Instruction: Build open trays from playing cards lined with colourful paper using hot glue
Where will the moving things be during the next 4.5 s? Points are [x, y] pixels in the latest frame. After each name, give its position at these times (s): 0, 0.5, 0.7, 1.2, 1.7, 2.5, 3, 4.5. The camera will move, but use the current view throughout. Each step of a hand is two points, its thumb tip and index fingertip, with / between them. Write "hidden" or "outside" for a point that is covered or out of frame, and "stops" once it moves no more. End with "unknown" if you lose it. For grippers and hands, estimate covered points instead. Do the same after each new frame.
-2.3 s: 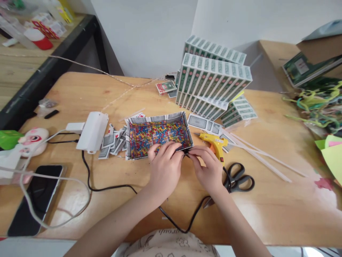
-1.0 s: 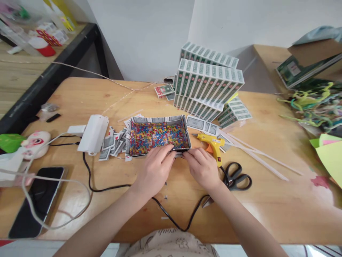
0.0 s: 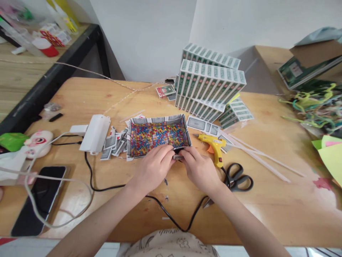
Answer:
playing-card tray with colourful paper: [159, 136] [159, 136] [159, 136] [158, 136] [158, 136] [157, 136] [157, 136] [153, 133]
left hand: [172, 160]/[174, 155] [173, 156]/[174, 156] [174, 156]/[174, 156] [173, 155]/[176, 153] [174, 156]/[174, 154] [171, 155]/[174, 154] [171, 155]/[175, 153] [169, 153]/[172, 155]
right hand: [185, 159]/[179, 154] [188, 158]/[179, 154] [186, 157]/[179, 155] [186, 157]/[179, 153] [187, 156]/[180, 152] [188, 154]/[181, 151] [194, 152]/[186, 149] [185, 150]/[179, 137]

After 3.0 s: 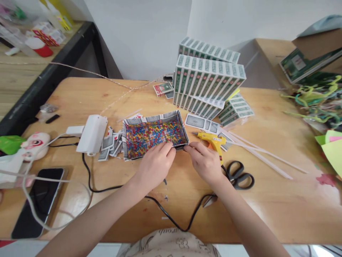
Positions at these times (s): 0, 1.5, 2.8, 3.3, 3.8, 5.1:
playing-card tray with colourful paper: [155, 135] [150, 132] [161, 136] [169, 131] [172, 134] [163, 153]
left hand: [169, 154]/[173, 153] [167, 152]/[171, 154] [178, 125]/[176, 128] [195, 130]/[189, 134] [196, 129]/[199, 125] [165, 125]/[156, 101]
right hand: [192, 150]/[185, 148] [184, 149]/[177, 136] [193, 140]/[186, 125] [199, 132]/[202, 112] [200, 132]/[204, 113] [189, 135]/[202, 125]

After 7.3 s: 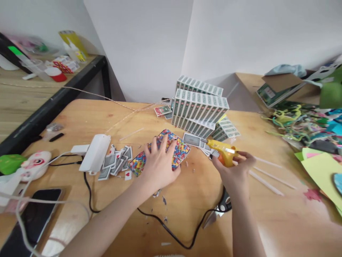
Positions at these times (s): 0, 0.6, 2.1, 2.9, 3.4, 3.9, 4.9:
playing-card tray with colourful paper: [160, 158] [165, 164] [164, 164] [163, 164] [164, 160] stops
yellow hot glue gun: [224, 150] [213, 138] [206, 137] [215, 140] [217, 149] [210, 149] [209, 143]
left hand: [179, 164]/[177, 142] [187, 192]/[191, 163] [185, 187]/[190, 166] [185, 187]/[189, 166] [186, 189]/[189, 143] [181, 181]/[184, 131] [166, 145]/[174, 136]
right hand: [214, 156]/[238, 153] [211, 150]/[212, 131] [214, 149]/[205, 133] [222, 152]/[217, 137] [216, 158]/[223, 143] [213, 153]/[216, 146] [196, 149]/[193, 142]

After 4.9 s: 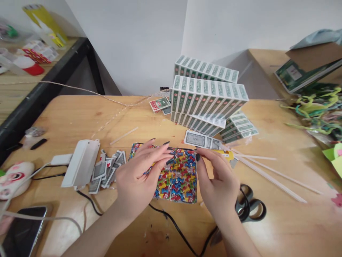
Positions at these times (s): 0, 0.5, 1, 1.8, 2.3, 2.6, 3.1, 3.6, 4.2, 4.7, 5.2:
playing-card tray with colourful paper: [163, 172] [163, 172] [163, 172] [163, 172] [163, 172] [163, 172] [163, 172] [163, 172] [163, 172] [151, 189] [151, 191]
left hand: [162, 159]/[172, 148] [170, 154]/[167, 141] [173, 160]/[179, 150] [170, 163]/[164, 142] [172, 167]/[170, 143] [173, 174]/[170, 144] [176, 176]/[175, 147] [177, 170]/[178, 152] [183, 165]/[181, 138] [167, 169]/[173, 160] [168, 167]/[171, 163]
right hand: [202, 160]/[197, 152] [184, 170]/[182, 161] [190, 170]/[183, 172] [198, 149]/[194, 141] [187, 168]/[178, 164] [187, 168]/[179, 170] [189, 174]/[183, 178] [213, 147]/[211, 156] [208, 150]/[207, 145] [178, 168]/[180, 157] [178, 167]/[179, 162]

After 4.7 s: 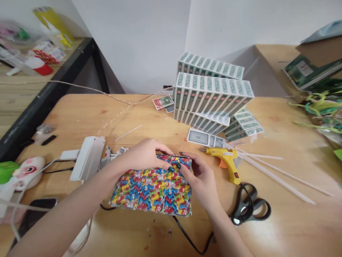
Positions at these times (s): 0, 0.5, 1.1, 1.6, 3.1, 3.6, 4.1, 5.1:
left hand: [169, 166]/[175, 158] [170, 164]/[174, 160] [172, 164]/[175, 156] [170, 162]/[179, 147] [173, 161]/[178, 143] [169, 165]/[174, 142] [187, 202]/[173, 159] [160, 185]/[167, 158]

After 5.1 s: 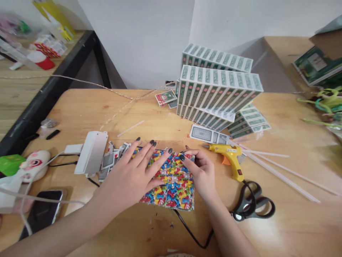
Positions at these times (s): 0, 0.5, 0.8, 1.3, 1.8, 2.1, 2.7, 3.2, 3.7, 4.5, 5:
left hand: [163, 179]/[170, 154] [167, 194]/[170, 163] [169, 212]/[172, 176] [164, 186]/[164, 156] [154, 148]/[158, 148] [157, 140]/[157, 141] [164, 143]/[163, 134] [165, 139]/[167, 137] [169, 146]/[170, 133] [164, 144]/[165, 143] [159, 134]/[159, 137]

